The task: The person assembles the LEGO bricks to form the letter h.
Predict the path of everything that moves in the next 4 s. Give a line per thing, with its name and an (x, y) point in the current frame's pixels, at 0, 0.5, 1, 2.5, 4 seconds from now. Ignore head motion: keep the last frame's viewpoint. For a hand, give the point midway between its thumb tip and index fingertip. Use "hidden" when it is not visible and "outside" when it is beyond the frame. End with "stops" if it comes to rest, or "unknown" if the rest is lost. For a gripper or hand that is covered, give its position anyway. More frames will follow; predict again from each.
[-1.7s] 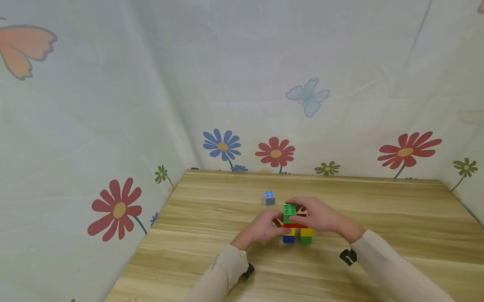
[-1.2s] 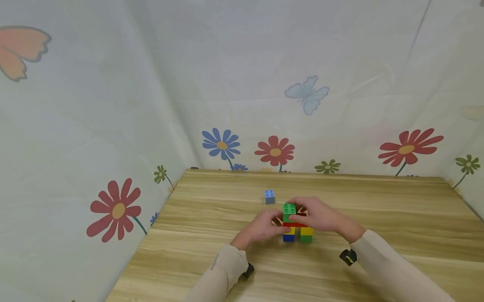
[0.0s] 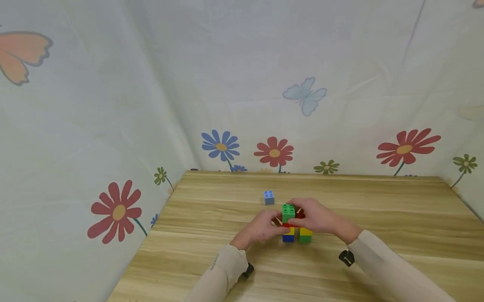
green square LEGO brick: (288, 212) (291, 217) (292, 216) (278, 216) (278, 216)
light blue square LEGO brick: (268, 197) (268, 197) (268, 197) (268, 197) (286, 199)
multicolored LEGO arch assembly: (296, 232) (299, 236) (300, 236) (288, 231) (286, 231)
left hand: (283, 225) (286, 229) (286, 229) (275, 227) (272, 226)
right hand: (280, 215) (282, 220) (283, 219) (277, 194) (278, 195)

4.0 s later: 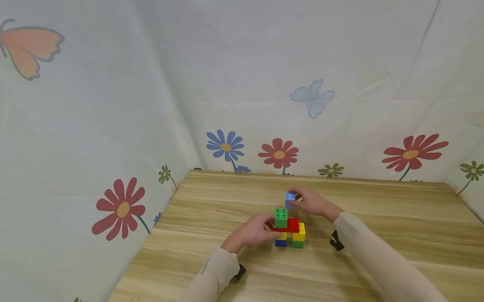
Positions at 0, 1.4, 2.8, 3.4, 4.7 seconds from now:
right hand: (282, 197) (275, 199) (275, 205) (274, 205) (297, 221)

